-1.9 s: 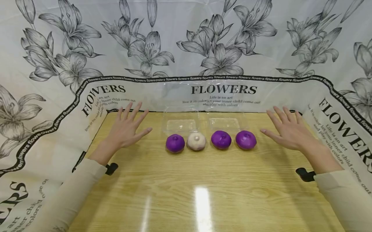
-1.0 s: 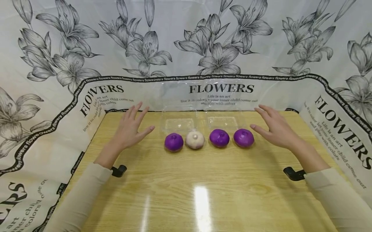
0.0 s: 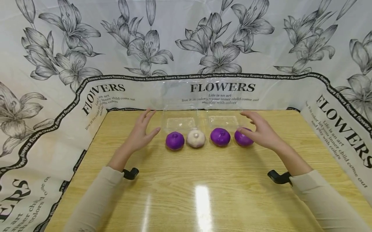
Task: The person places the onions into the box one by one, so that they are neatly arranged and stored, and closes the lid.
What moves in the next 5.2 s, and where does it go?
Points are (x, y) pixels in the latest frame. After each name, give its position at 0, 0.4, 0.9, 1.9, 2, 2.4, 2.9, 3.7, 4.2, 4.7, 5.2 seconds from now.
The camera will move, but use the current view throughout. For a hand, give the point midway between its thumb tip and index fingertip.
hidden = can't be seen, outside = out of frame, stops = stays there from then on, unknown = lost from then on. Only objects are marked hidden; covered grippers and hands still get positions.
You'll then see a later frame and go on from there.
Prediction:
white onion: (196, 139) (196, 139) (196, 139) (196, 139) (196, 139) (196, 139) (195, 139) (195, 140) (195, 140) (194, 135) (191, 129)
right hand: (244, 121) (235, 123) (223, 127) (206, 135) (205, 136) (201, 137) (199, 138) (198, 139) (198, 139) (199, 134) (197, 127)

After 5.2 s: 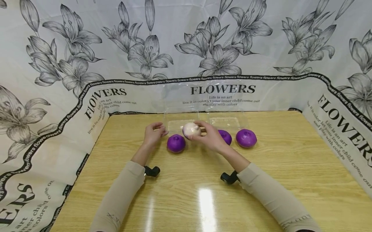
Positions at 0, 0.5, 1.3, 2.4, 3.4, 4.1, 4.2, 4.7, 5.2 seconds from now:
white onion: (191, 131) (187, 128) (185, 123) (178, 122) (176, 124) stops
right hand: (198, 129) (192, 126) (190, 122) (182, 121) (180, 122) (178, 122) (178, 122) (180, 120) (183, 120)

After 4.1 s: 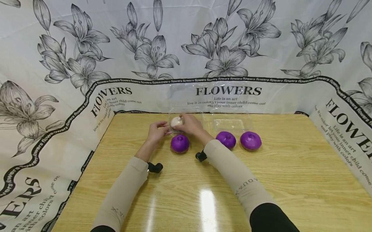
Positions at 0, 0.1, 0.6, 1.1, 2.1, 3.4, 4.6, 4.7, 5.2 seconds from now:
right hand: (183, 122) (183, 122) (184, 120) (187, 120) (195, 124) (193, 137) (185, 141) stops

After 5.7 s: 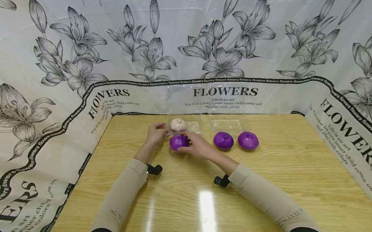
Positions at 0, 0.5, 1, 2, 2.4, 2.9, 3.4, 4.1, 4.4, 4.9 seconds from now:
purple onion: (179, 143) (183, 137) (188, 130) (193, 123) stops
right hand: (184, 141) (189, 136) (194, 129) (198, 121) (197, 121) (197, 121) (196, 122) (196, 122) (196, 122) (201, 113)

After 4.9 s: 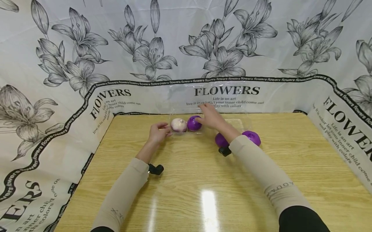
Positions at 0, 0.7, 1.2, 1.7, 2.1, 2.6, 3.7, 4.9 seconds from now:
right hand: (202, 112) (209, 101) (208, 100) (208, 101) (210, 105) (210, 111) (210, 121) (210, 126)

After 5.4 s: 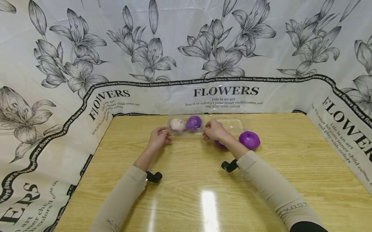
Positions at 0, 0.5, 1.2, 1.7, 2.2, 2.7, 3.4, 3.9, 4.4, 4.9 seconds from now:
left hand: (174, 129) (174, 128) (174, 129) (174, 129) (169, 128) (165, 129) (179, 127) (194, 124) (207, 124) (219, 126)
right hand: (209, 128) (209, 128) (210, 129) (210, 128) (212, 125) (219, 124) (234, 124) (246, 125) (254, 129) (256, 133)

